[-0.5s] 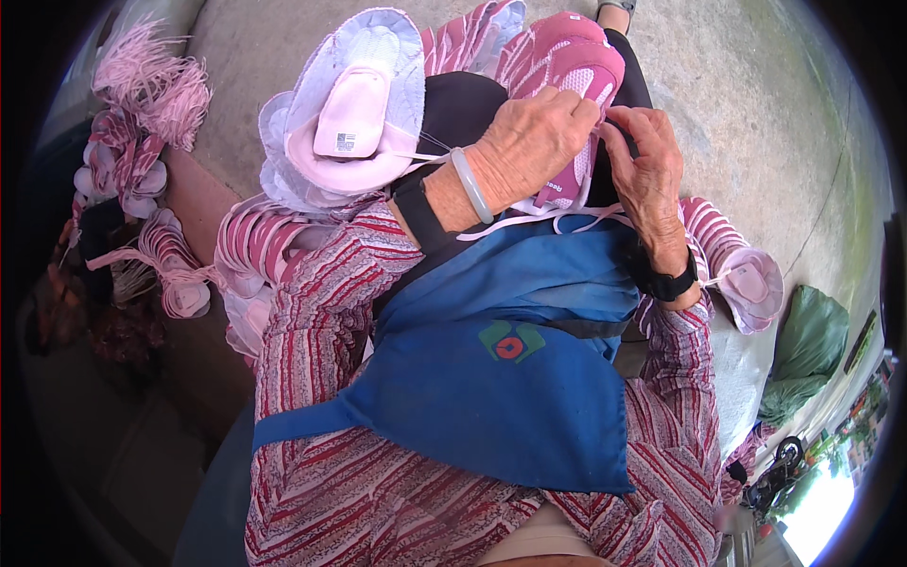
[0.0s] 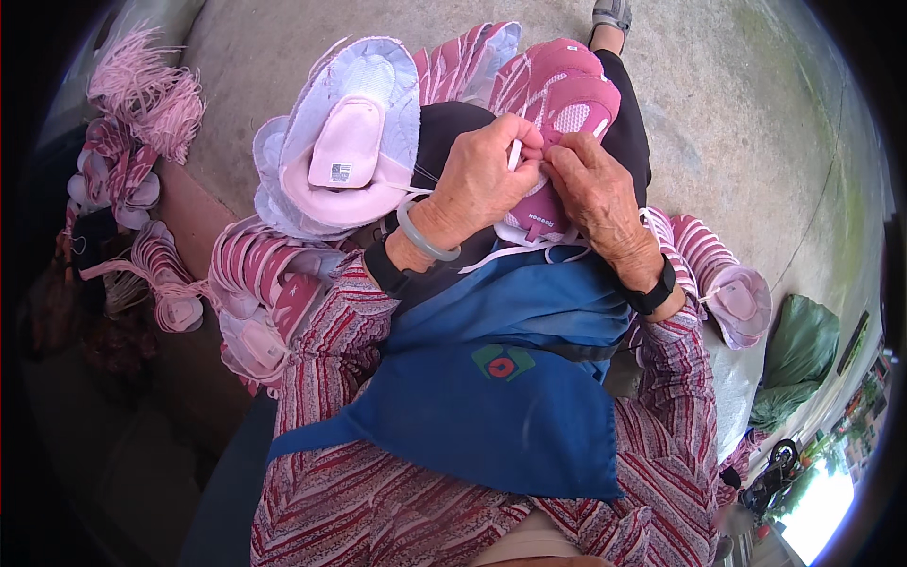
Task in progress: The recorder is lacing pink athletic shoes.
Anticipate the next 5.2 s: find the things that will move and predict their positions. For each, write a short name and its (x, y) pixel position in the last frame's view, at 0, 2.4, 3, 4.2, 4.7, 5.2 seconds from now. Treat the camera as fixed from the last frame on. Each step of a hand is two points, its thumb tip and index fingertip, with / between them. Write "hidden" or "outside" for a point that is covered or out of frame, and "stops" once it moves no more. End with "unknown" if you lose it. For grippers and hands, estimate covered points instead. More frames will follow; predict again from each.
light pink shoelace: (516, 156) (416, 263) (606, 184) (554, 130) (566, 129) (562, 129)
pink mesh shoe upper: (546, 184) (563, 231) (563, 231) (553, 163) (562, 171) (554, 171)
left hand: (541, 161)/(535, 136) (178, 200)/(191, 169) (525, 157)/(525, 139) (550, 131)/(520, 137) (560, 128)/(534, 131) (531, 104)/(511, 123)
right hand: (556, 170)/(556, 153) (614, 183)/(610, 162) (751, 168)/(728, 136) (590, 145)/(594, 134) (613, 138)/(615, 131) (617, 153)/(615, 142)

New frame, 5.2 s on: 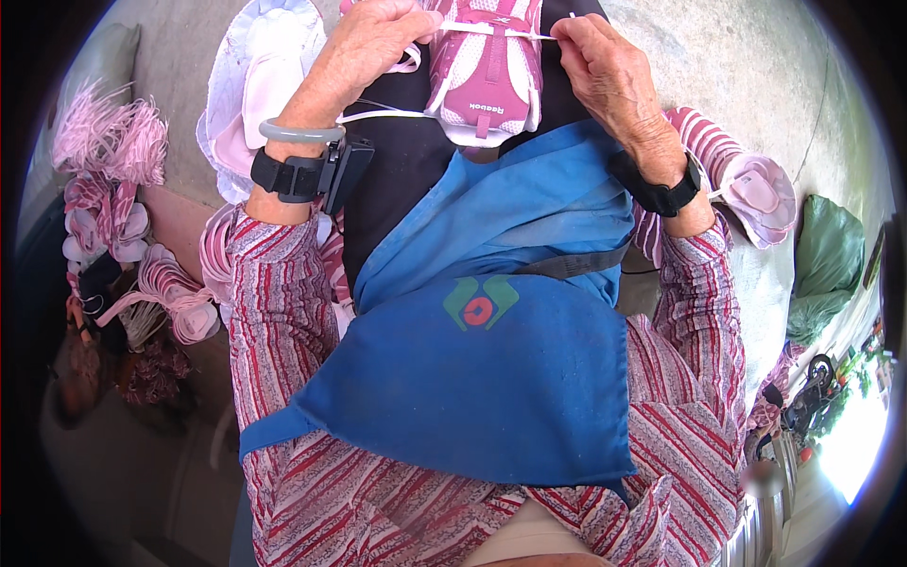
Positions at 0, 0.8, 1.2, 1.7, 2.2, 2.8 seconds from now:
light pink shoelace: (489, 30) (481, 35) (528, 45) (557, 49) (540, 48) (529, 52)
left hand: (441, 13)/(427, 40) (444, 28)/(429, 40) (507, 41)/(505, 16) (544, 54)/(545, 43) (536, 53)/(534, 48) (516, 51)/(512, 37)
right hand: (566, 42)/(560, 31) (536, 45)/(532, 33) (563, 44)/(539, 56) (571, 47)/(558, 41) (553, 61)/(547, 41) (546, 59)/(540, 51)

